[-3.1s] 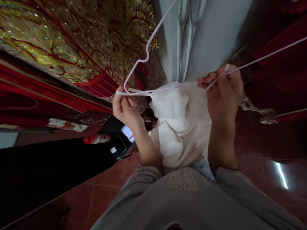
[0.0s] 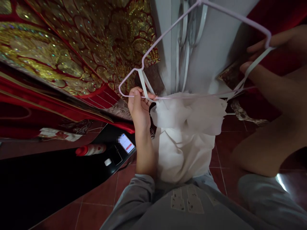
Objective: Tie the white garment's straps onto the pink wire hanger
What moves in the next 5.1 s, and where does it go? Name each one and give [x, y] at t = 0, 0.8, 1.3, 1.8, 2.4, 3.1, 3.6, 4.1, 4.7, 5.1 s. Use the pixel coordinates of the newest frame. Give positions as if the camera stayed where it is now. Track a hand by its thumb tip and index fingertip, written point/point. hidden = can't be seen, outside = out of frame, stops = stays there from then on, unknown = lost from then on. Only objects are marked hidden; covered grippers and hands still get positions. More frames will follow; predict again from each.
pink wire hanger: [198, 59] [197, 59] [196, 59] [194, 61] [190, 60] [190, 60] [191, 59] [193, 61] [192, 62] [198, 61]
white strappy garment: [186, 133] [184, 133] [182, 136] [179, 135] [184, 134] [187, 135] [186, 135] [179, 135] stops
left hand: [134, 85]/[140, 92] [147, 94]/[149, 98] [121, 91]/[137, 86] [115, 100]/[121, 93] [132, 92]/[138, 94] [134, 92]/[143, 99] [138, 94]/[146, 100] [126, 102]/[121, 93] [139, 73]/[137, 76] [120, 82]/[125, 83]

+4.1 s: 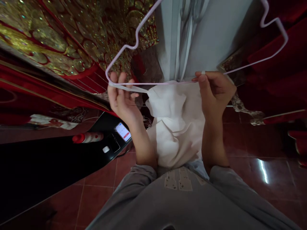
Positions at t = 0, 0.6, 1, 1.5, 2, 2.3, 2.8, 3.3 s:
white strappy garment: [176, 123] [175, 124] [176, 124] [179, 122] [182, 121] [182, 121] [180, 124] [179, 127]
left hand: [120, 87]/[115, 76] [134, 50]/[131, 54] [112, 62]/[118, 63] [109, 69]/[121, 80] [109, 64]/[122, 80] [113, 69]/[125, 82] [121, 75]/[133, 79] [130, 90]/[143, 90]
right hand: [201, 77]/[196, 78] [198, 76]/[193, 79] [203, 75]/[197, 79] [264, 67]/[277, 51] [255, 49]/[273, 30] [240, 52]/[262, 17] [184, 89]/[179, 85] [187, 88]/[181, 85]

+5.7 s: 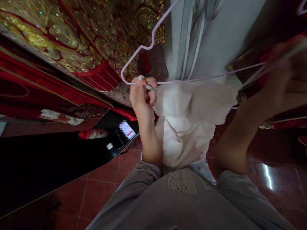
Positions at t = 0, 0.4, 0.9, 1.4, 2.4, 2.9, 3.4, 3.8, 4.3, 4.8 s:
pink wire hanger: [209, 35] [218, 35] [214, 37] [213, 33] [208, 32] [204, 33] [213, 35] [211, 35] [213, 37] [214, 33]
left hand: [136, 73]/[144, 86] [135, 78]/[141, 74] [124, 79]/[108, 67] [154, 66]/[145, 49] [112, 67]/[135, 87] [115, 66]/[134, 85] [122, 71]/[138, 85] [130, 74]/[146, 75] [88, 54]/[123, 63] [124, 73]/[132, 73]

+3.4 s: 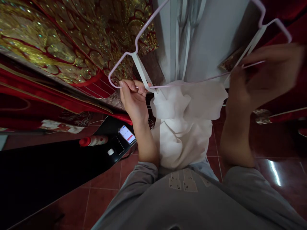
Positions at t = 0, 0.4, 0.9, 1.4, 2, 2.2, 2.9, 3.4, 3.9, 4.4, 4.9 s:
pink wire hanger: [197, 42] [194, 43] [197, 43] [196, 40] [194, 41] [193, 39] [195, 40] [195, 41] [198, 39] [192, 42] [185, 42]
left hand: [117, 79]/[132, 92] [124, 82]/[139, 82] [83, 69]/[115, 74] [118, 82]/[126, 81] [118, 77]/[122, 85] [117, 79]/[121, 86] [120, 78]/[124, 85] [110, 90]/[117, 85] [126, 72]/[118, 63] [129, 60]/[115, 53] [111, 77]/[124, 86]

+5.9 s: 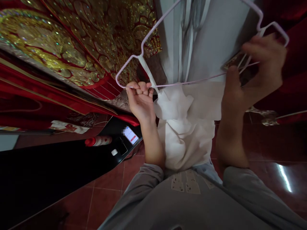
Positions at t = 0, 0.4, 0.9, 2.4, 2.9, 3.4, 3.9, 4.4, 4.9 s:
left hand: [123, 83]/[136, 91] [132, 87]/[141, 84] [132, 92]/[146, 93] [134, 85]/[140, 92] [135, 84]/[140, 93] [120, 93]/[115, 85] [145, 69]/[138, 65] [112, 75]/[130, 83] [114, 76]/[131, 93]
right hand: [235, 65]/[245, 47] [192, 90]/[185, 84] [198, 89]/[188, 84] unknown

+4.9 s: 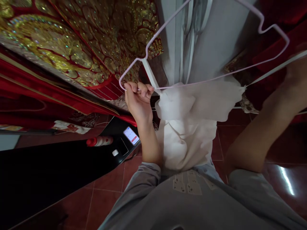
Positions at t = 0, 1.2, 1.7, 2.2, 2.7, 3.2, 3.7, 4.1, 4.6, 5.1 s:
pink wire hanger: [201, 46] [200, 50] [197, 48] [198, 47] [195, 52] [203, 48] [201, 47] [201, 47] [201, 47] [203, 45]
left hand: [118, 77]/[134, 93] [161, 95]/[159, 92] [118, 87]/[133, 73] [97, 92]/[118, 64] [143, 93]/[147, 90] [145, 89]/[149, 94] [144, 89]/[148, 94] [144, 89]/[148, 94] [144, 89]/[150, 94] [144, 91]/[151, 93]
right hand: [292, 52]/outside [191, 93]/[183, 89] [189, 92]/[180, 89] [190, 92]/[182, 89] [191, 93]/[182, 90] [236, 90]/[253, 74] [223, 87]/[228, 83] [226, 75]/[233, 81] [249, 68]/[252, 57] unknown

